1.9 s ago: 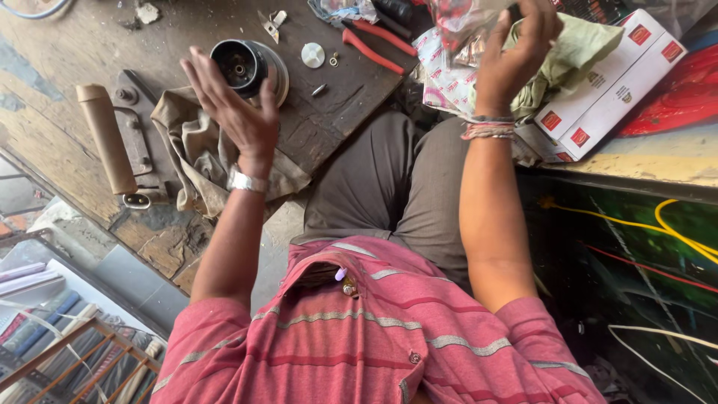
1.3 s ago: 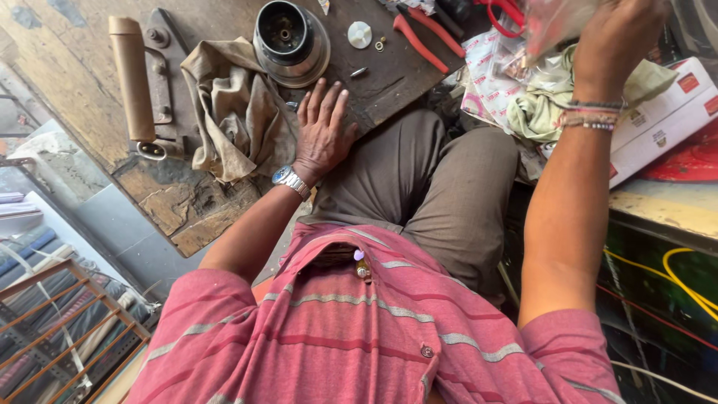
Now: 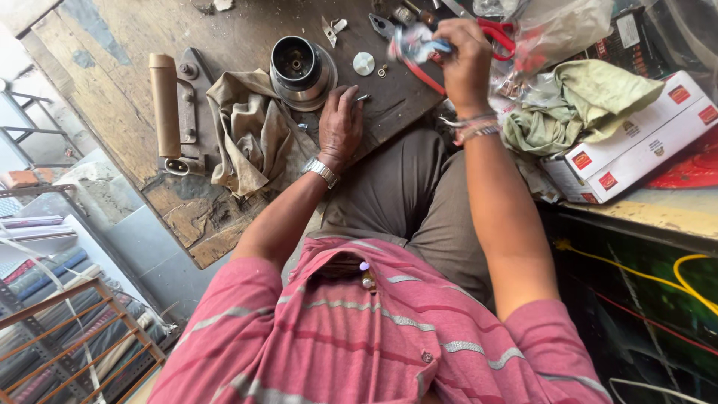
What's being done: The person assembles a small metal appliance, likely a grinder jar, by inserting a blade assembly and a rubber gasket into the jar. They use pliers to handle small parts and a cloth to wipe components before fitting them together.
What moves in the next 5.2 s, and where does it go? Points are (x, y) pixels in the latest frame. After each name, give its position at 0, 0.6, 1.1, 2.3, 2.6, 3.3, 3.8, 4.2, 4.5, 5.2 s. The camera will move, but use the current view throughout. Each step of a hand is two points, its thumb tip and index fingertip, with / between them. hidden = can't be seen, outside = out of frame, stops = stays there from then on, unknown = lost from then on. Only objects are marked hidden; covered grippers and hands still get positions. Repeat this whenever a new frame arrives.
small blue and white plastic packet: (417, 45) (378, 47) (400, 81) (395, 90) (416, 71) (412, 27) stops
shiny metal grinder blade: hidden hidden hidden hidden (437, 79) (432, 75) (386, 97) (381, 95) (385, 74) (391, 87)
small metal shaft pin: (362, 98) (362, 98) (362, 98) (362, 98) (362, 98) (362, 98) (362, 98) (355, 94) (368, 88) (382, 93)
left hand: (363, 103)/(357, 83) (353, 70)/(358, 55) (377, 91)/(381, 74) (366, 82)/(366, 73) (387, 41)/(388, 34) (373, 63)/(371, 36) (363, 94)/(359, 88) (352, 90)/(355, 83) (363, 88)/(367, 80) (375, 94)/(379, 88)
right hand: (430, 45)/(434, 32) (421, 82)/(420, 72) (398, 98)/(404, 83) (411, 86)/(412, 86) (443, 80)/(437, 70) (443, 71)/(447, 71) (418, 89)/(421, 82) (381, 101)/(377, 88) (386, 88)/(386, 72) (384, 98)/(388, 77)

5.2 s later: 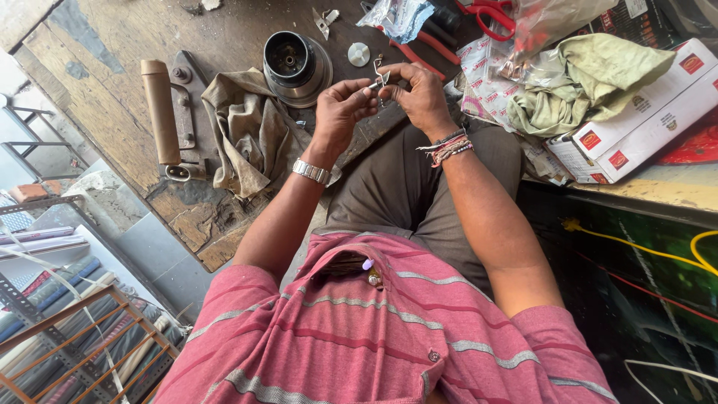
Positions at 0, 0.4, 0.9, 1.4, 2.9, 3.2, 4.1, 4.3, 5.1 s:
shiny metal grinder blade: (383, 79) (385, 78) (385, 82) (380, 83) (364, 89) stops
right hand: (377, 90)/(379, 68) (381, 86)/(379, 63) (380, 96)/(378, 68) (377, 98)/(376, 71) (368, 86)/(371, 80) (368, 90)/(368, 81) (369, 88)/(362, 66) (367, 90)/(373, 68) (366, 85)/(368, 79)

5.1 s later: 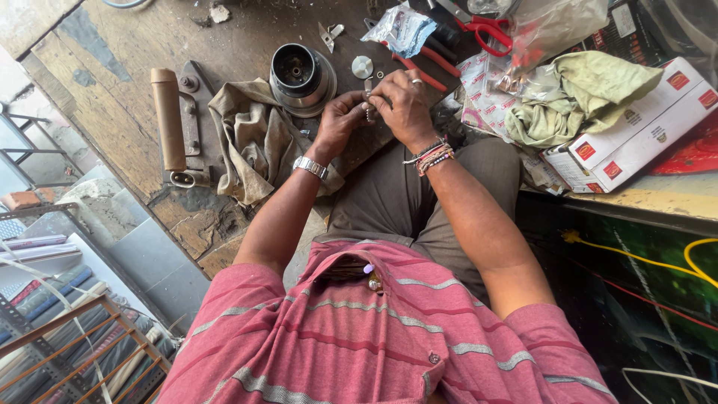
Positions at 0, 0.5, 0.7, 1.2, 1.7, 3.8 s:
left hand: (371, 97)/(379, 89) (371, 98)/(378, 90) (372, 99)/(379, 92) (371, 100)/(377, 93) (368, 94)/(357, 77) (376, 158)/(373, 125)
right hand: (370, 98)/(373, 92) (368, 99)/(367, 92) (368, 100)/(375, 94) (372, 96)/(377, 93) (426, 78)/(431, 65) (564, 147)/outside

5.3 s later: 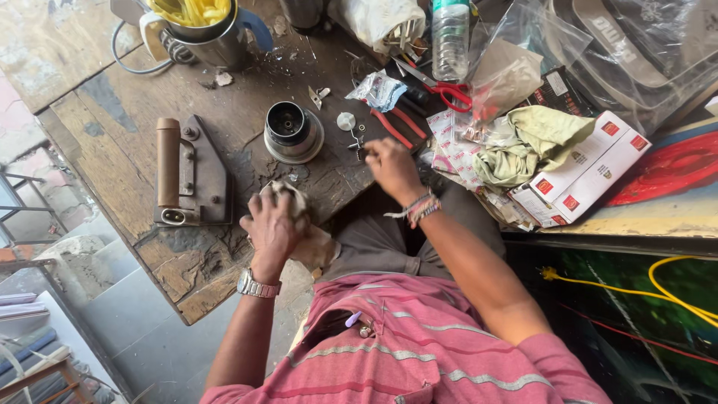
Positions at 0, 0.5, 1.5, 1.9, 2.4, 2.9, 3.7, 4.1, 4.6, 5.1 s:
shiny metal grinder blade: (358, 143) (351, 146) (332, 121) hidden hidden hidden hidden hidden hidden (312, 132)
beige rag: (297, 222) (302, 208) (338, 126) (336, 74) (339, 73) (324, 69) (338, 79) (345, 93) (362, 109) (317, 139)
red-handled pliers: (396, 121) (396, 121) (405, 129) (383, 157) (378, 138) (370, 138) (371, 142) (375, 160) (391, 160) (398, 132)
left hand: (306, 218)/(291, 193) (292, 188)/(288, 174) (315, 109)/(322, 99) (321, 68)/(327, 51) (332, 71)/(336, 47) (311, 67)/(315, 48) (328, 84)/(325, 51) (341, 99)/(344, 71) (360, 109)/(361, 94) (281, 124)/(297, 113)
right hand: (362, 159)/(361, 147) (350, 146)/(353, 141) (411, 147)/(412, 145) (392, 181)/(383, 178) (381, 164)/(374, 152) (378, 157)/(364, 147) (379, 172)/(370, 164) (389, 200)/(373, 193) (403, 193)/(391, 182) (402, 162)/(404, 137)

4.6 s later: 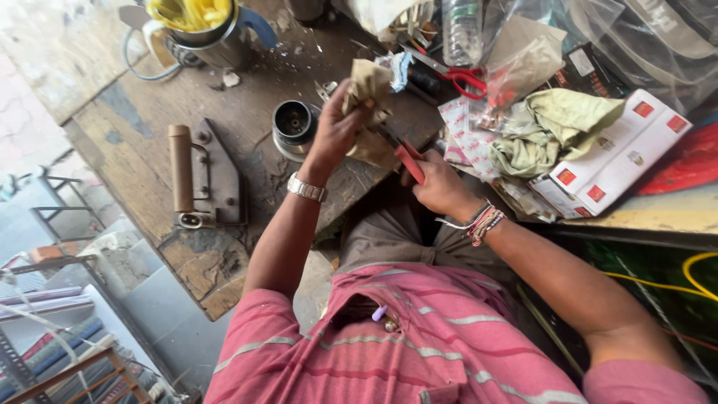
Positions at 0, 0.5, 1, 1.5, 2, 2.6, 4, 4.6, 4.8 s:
steel grinder jar with black base: (297, 129) (297, 129) (297, 129) (297, 129) (297, 129) (301, 124) (348, 131) (366, 148) (347, 138)
shiny metal grinder blade: hidden (320, 130) (346, 127) (389, 112) (374, 157) (390, 164) (348, 133) (375, 145) (361, 145)
beige rag: (369, 103) (323, 136) (325, 138) (243, 194) (234, 194) stops
red-handled pliers: (403, 153) (407, 122) (392, 115) stops
left hand: (368, 102)/(368, 86) (288, 122)/(304, 110) (308, 134)/(323, 121) (288, 177)/(276, 161) (370, 161)/(372, 156) (321, 122)/(284, 92) (319, 120)/(343, 115) (354, 154)/(353, 132) (355, 152)/(353, 126)
right hand: (417, 185)/(404, 175) (415, 153)/(416, 127) (358, 140)/(350, 131) (393, 116)/(397, 112) (379, 162)/(382, 156) (395, 168)/(397, 164) (398, 123)/(408, 108) (400, 118)/(380, 115) (369, 147)/(380, 102)

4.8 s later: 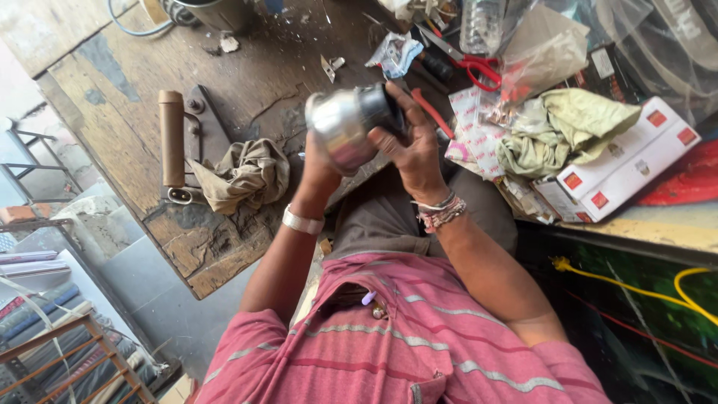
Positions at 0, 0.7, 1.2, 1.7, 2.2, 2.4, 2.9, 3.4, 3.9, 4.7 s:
steel grinder jar with black base: (357, 123) (352, 136) (387, 119) (338, 153) stops
shiny metal grinder blade: (366, 130) (318, 127) (286, 124) (293, 100) (331, 91) (334, 88) (338, 91) (360, 91) (332, 83) (332, 78)
beige rag: (245, 175) (245, 175) (245, 175) (245, 175) (245, 175) (245, 175) (245, 175) (229, 182) (289, 119) (324, 119)
red-handled pliers: (426, 107) (426, 107) (414, 105) (408, 104) (407, 126) (387, 160) (379, 144) (394, 132) (371, 138) (383, 135)
left hand: (361, 137)/(360, 109) (346, 124)/(362, 109) (284, 132)/(281, 125) (291, 109)/(282, 94) (319, 96)/(311, 79) (325, 94)/(318, 77) (332, 98)/(323, 80) (270, 163)/(273, 144) (291, 102)/(290, 74) (359, 101)/(345, 83)
right hand: (377, 134)/(392, 86) (345, 158)/(391, 78) (375, 131)/(424, 69) (399, 134)/(413, 100) (418, 154)/(415, 147) (395, 184)/(393, 176) (387, 173)/(383, 159) (403, 166)/(399, 160) (383, 164)/(386, 149) (383, 149)/(393, 150)

